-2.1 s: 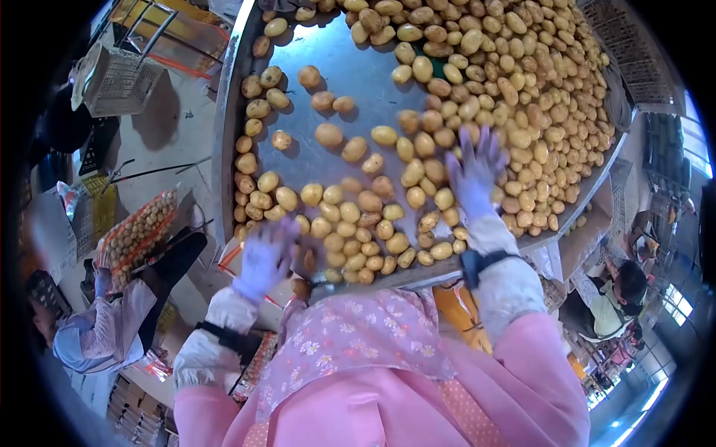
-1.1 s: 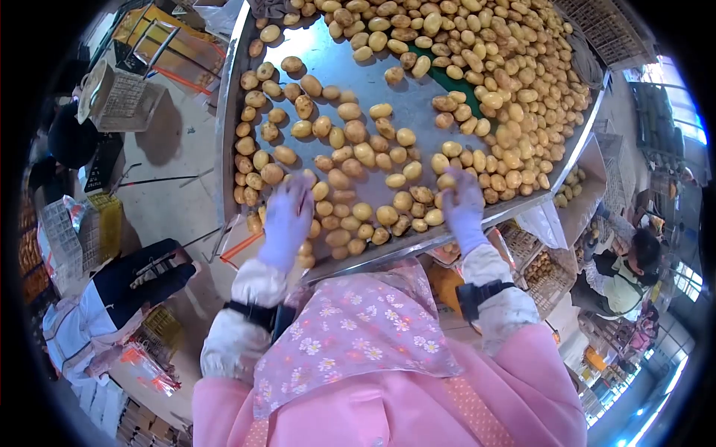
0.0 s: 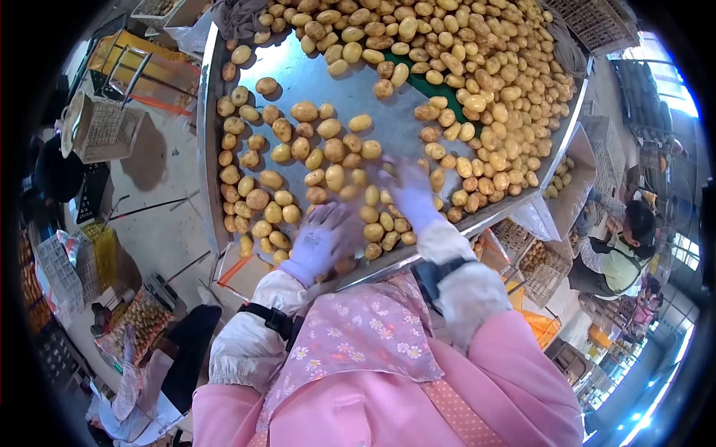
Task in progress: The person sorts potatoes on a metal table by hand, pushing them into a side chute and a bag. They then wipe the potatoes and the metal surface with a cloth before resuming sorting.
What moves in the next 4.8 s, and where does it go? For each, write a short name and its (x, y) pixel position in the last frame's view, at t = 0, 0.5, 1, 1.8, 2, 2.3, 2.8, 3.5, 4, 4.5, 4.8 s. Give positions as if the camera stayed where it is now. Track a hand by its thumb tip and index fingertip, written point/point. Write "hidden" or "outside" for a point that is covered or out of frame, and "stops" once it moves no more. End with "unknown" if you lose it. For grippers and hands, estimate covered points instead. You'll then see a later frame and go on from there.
heap of yellow potatoes: (425, 106) (425, 98) (406, 87) (434, 110) (428, 108) (435, 96) (438, 105) (442, 122) (446, 116) (423, 75) (429, 73)
left hand: (342, 240)/(349, 216) (344, 164)/(343, 139) (279, 155)/(287, 129) (321, 233)/(319, 203) (295, 253)/(291, 226) (311, 185)/(313, 167) (290, 213)/(287, 203) (401, 246)/(397, 223) (331, 255)/(342, 234) (261, 239)/(263, 212) (281, 86)/(266, 71)
right hand: (396, 173)/(399, 160) (429, 196)/(446, 175) (413, 53)/(430, 29) (365, 212)/(369, 180) (410, 210)/(403, 187) (346, 193)/(339, 186) (422, 170)/(417, 162) (409, 229)/(403, 217) (439, 224)/(450, 208) (470, 64)/(466, 51) (415, 53)/(430, 40)

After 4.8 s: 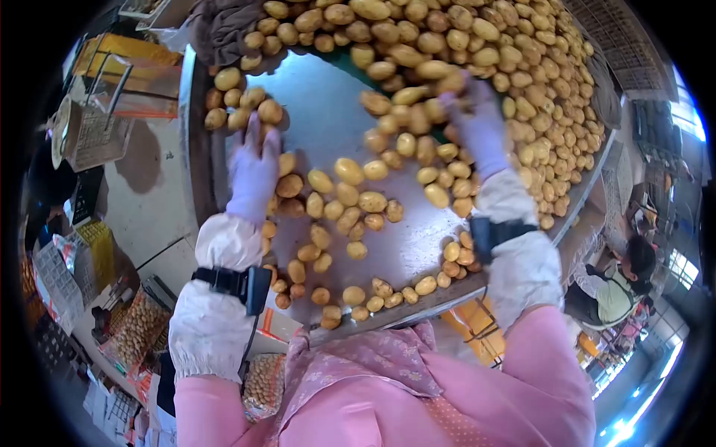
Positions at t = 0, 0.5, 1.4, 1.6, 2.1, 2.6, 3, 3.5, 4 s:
heap of yellow potatoes: (453, 117) (457, 157) (451, 131) (448, 130) (456, 176) (476, 190) (476, 188) (460, 187) (449, 69)
left hand: (275, 136)/(257, 112) (295, 265)/(281, 239) (324, 239)/(327, 221) (322, 249)/(324, 230) (321, 300)/(316, 275) (353, 297)/(367, 279) (341, 293)/(341, 276) (289, 324)/(293, 309) (241, 88)/(206, 51)
right hand: (443, 99)/(462, 79) (451, 246)/(472, 217) (403, 195)/(407, 185) (270, 151)/(268, 138) (386, 257)/(377, 241) (504, 309)/(514, 298) (376, 298)/(378, 278) (540, 318)/(546, 313) (372, 306)/(363, 281)

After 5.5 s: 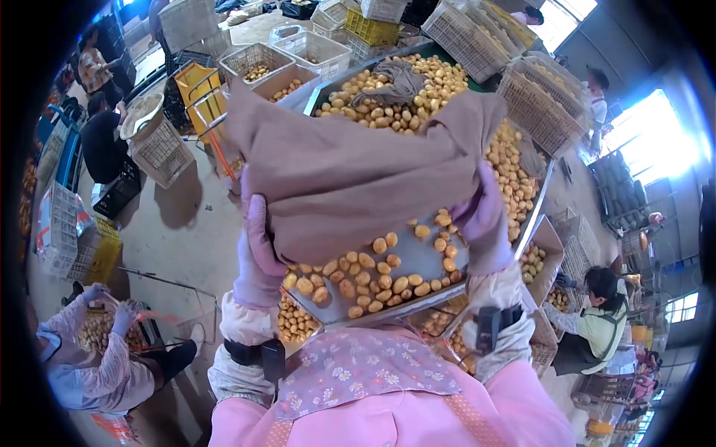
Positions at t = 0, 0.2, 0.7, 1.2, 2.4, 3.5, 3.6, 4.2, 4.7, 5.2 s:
brown wiping cloth: (364, 173) (372, 234) (364, 243) (379, 203) (463, 126) (445, 172) (434, 187) (418, 180) (407, 185) (436, 207)
heap of yellow potatoes: (431, 106) (431, 106) (424, 143) (414, 129) (467, 153) (451, 128) (450, 118) (441, 140) (449, 138) (460, 131)
left hand: (259, 200)/(269, 171) (284, 264)/(285, 249) (321, 259)/(312, 236) (360, 206)/(355, 187) (453, 88)/(455, 83) (441, 147)/(443, 136) (426, 176)/(429, 165) (412, 172)/(413, 165) (406, 192)/(399, 186) (427, 200)/(422, 195)
right hand: (484, 182)/(461, 175) (425, 280)/(420, 283) (332, 255)/(335, 232) (364, 223)/(361, 203) (491, 98)/(491, 90) (448, 147)/(448, 138) (439, 171)/(437, 159) (432, 159)/(436, 164) (427, 175)/(427, 173) (454, 176)/(455, 176)

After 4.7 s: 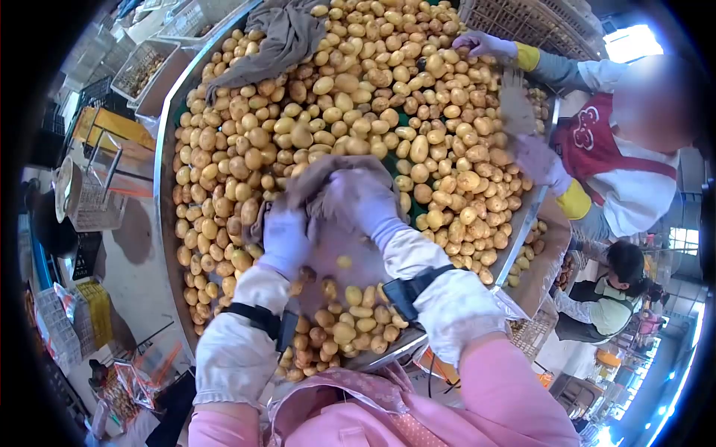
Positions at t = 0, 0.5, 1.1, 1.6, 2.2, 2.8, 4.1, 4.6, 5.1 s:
brown wiping cloth: (324, 196) (370, 228) (411, 130) (366, 203) (229, 144) (231, 160) (332, 314) (269, 300) (139, 126)
heap of yellow potatoes: (347, 140) (372, 114) (355, 106) (315, 117) (234, 165) (251, 175) (239, 241) stops
left hand: (313, 225)/(302, 215) (348, 233)/(340, 225) (385, 126)/(391, 107) (333, 202)/(335, 182) (174, 167)/(162, 151) (229, 176)/(210, 161) (313, 356)/(307, 349) (165, 364)/(154, 349) unknown
right hand: (336, 198)/(340, 186) (388, 183)/(391, 179) (429, 139)/(432, 114) (392, 211)/(402, 186) (211, 103)/(201, 97) (216, 148)/(209, 129) (359, 338)/(369, 330) (313, 374)/(343, 353) (103, 52)/(108, 49)

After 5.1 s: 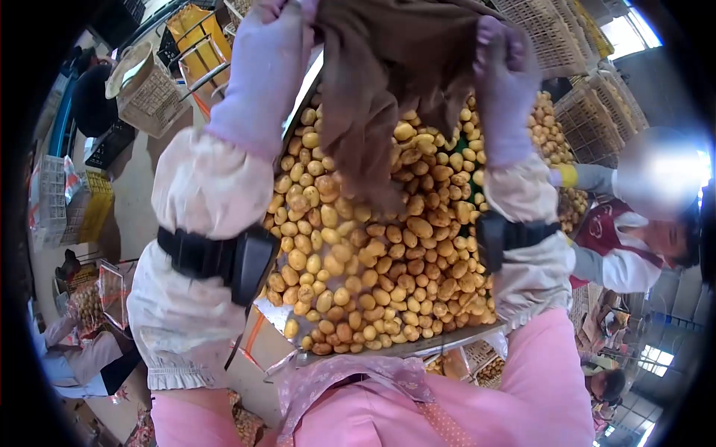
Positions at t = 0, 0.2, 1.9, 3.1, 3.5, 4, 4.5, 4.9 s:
brown wiping cloth: (386, 73) (359, 111) (361, 150) stops
heap of yellow potatoes: (392, 223) (392, 223) (392, 223) (392, 223) (392, 223) (392, 223) (407, 268) (406, 252)
left hand: outside (315, 96)/(312, 94) (376, 348)/(395, 348) (344, 336)/(346, 318) (372, 374)/(376, 352) (312, 361)/(313, 348) (287, 348)/(300, 338) (295, 258)/(296, 235)
right hand: (486, 29)/(477, 23) (383, 111)/(389, 115) (386, 368)/(387, 357) (458, 418)/(469, 418) (387, 378)/(386, 356) (505, 380)/(514, 375) (359, 331)/(348, 315) (336, 299)/(332, 280)

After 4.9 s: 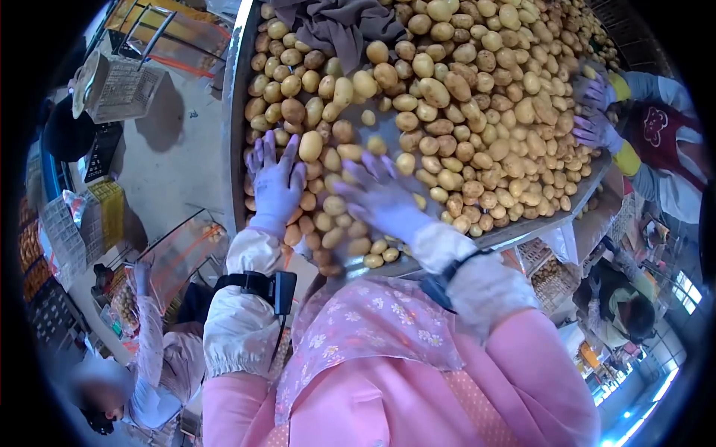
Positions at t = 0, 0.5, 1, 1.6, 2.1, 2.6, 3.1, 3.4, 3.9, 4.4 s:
heap of yellow potatoes: (431, 123) (435, 135) (436, 160) (436, 160) (436, 160) (438, 123) (442, 105) (438, 114) stops
small yellow potato: hidden hidden hidden hidden hidden hidden hidden (413, 197) (437, 202) (509, 269)
left hand: (290, 164)/(284, 136) (295, 196)/(298, 170) (348, 179)/(354, 171) (336, 295)/(337, 275) (283, 253)/(290, 242) (361, 219)/(365, 192) (361, 140)/(373, 117) (373, 124)/(384, 108) (411, 186)/(416, 168) (428, 286)/(443, 266)
right hand: (353, 203)/(342, 179) (347, 243)/(337, 232) (491, 273)/(503, 255) (457, 270)/(463, 256) (444, 264)/(454, 246) (395, 193)/(396, 164) (357, 177)/(353, 168) (395, 207)/(404, 188) (425, 198)/(437, 174) (500, 271)/(512, 259)

